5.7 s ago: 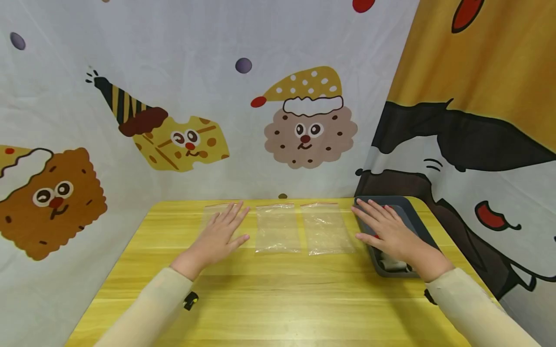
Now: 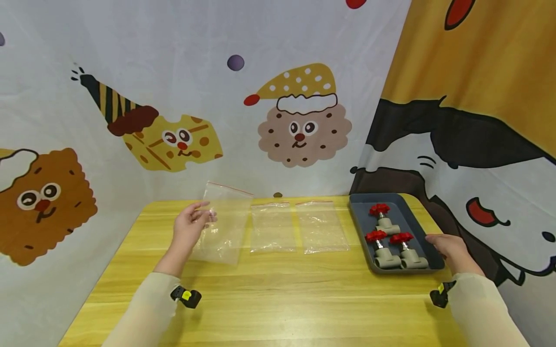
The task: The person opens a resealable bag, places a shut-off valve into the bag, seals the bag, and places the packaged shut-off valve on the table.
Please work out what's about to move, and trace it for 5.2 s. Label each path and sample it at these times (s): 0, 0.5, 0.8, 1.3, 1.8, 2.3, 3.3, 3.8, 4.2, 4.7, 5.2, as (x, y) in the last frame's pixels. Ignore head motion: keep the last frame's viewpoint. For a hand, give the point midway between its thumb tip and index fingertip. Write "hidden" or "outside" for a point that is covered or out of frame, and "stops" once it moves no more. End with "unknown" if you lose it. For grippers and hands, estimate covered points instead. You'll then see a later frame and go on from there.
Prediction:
clear resealable bag with red zip line: (221, 224) (231, 223) (235, 226) (252, 232) (263, 237) (271, 241) (266, 245) (268, 255) (267, 257) (270, 258) (272, 259)
left hand: (210, 208) (222, 208) (227, 208) (240, 213) (252, 219) (262, 224) (265, 224) (284, 238) (282, 239) (281, 241) (270, 250)
right hand: (433, 238) (433, 238) (434, 236) (385, 212) (323, 220) (303, 227) (300, 241) (292, 248) (291, 247) (287, 246) (298, 243)

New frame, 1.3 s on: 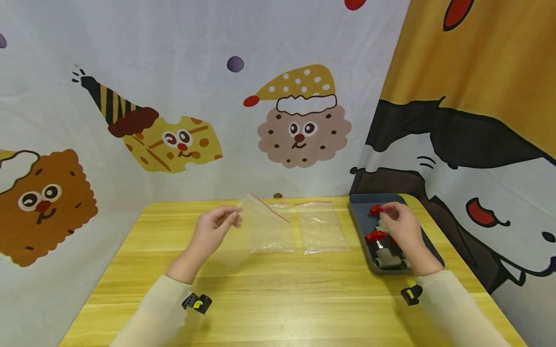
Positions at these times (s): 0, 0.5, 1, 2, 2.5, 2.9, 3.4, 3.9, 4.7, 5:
clear resealable bag with red zip line: (252, 232) (263, 238) (271, 242) (266, 246) (268, 255) (267, 258) (269, 258) stops
left hand: (240, 213) (252, 220) (262, 225) (265, 224) (283, 238) (281, 239) (280, 241) (269, 250) (276, 230) (278, 233)
right hand: (385, 213) (322, 221) (303, 228) (300, 242) (291, 248) (291, 248) (287, 247) (297, 243) (291, 249) (290, 247)

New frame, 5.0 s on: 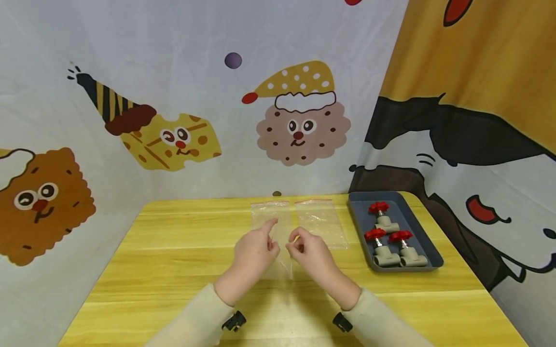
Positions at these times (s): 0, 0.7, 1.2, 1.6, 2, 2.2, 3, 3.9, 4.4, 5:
right hand: (289, 246) (298, 245) (295, 248) (296, 244) (282, 251) (284, 250) (281, 246) (279, 247) (282, 250) (332, 228)

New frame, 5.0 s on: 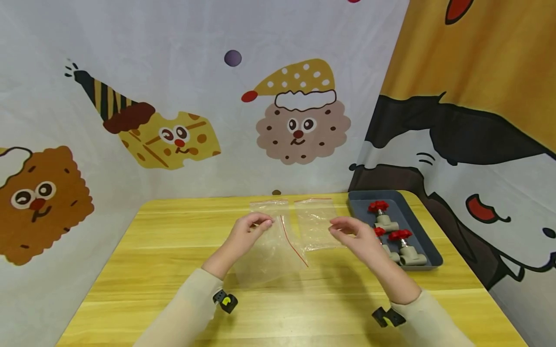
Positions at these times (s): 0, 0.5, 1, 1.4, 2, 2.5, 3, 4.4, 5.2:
beige shut-off valve with red handwheel: (407, 250) (407, 250) (407, 250) (406, 248) (405, 246) (404, 245) (405, 236) (392, 225) (370, 228)
right hand: (332, 228) (399, 225) (412, 240) (408, 246) (408, 249) (406, 248) (406, 239) (393, 219) (374, 225)

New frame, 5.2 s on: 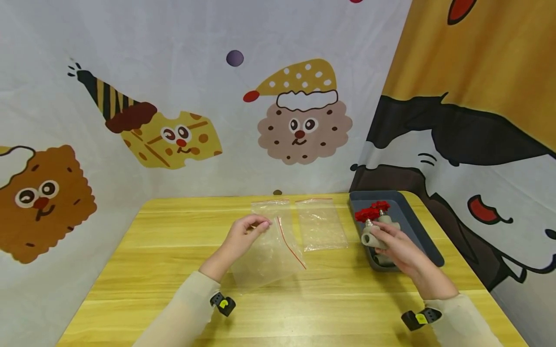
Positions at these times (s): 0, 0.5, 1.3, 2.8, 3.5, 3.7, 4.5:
beige shut-off valve with red handwheel: (371, 228) (364, 230) (350, 235) (309, 238) (302, 240) (300, 241) (287, 246)
right hand: (375, 225) (366, 231) (358, 232) (314, 247) (310, 236) (308, 235) (297, 240)

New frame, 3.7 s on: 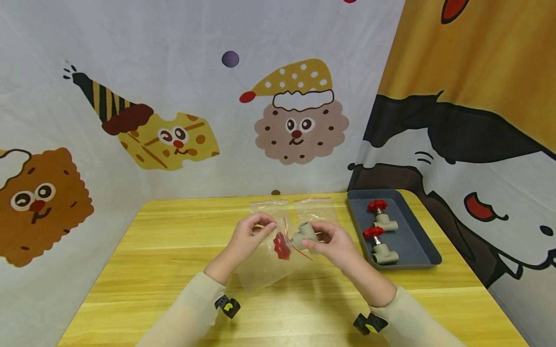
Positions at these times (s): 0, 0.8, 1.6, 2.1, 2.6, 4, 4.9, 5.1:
clear resealable bag with red zip line: (268, 254) (265, 251) (261, 247) (260, 242) (267, 239) (275, 245) stops
beige shut-off valve with red handwheel: (297, 241) (284, 246) (274, 251) (274, 244) (277, 242) (277, 252) (277, 248) (272, 253)
left hand: (276, 225) (283, 226) (285, 228) (277, 223) (275, 220) (268, 214) (268, 217) (271, 219)
right hand: (305, 235) (294, 240) (284, 250) (287, 243) (296, 259) (305, 242) (310, 240) (309, 239)

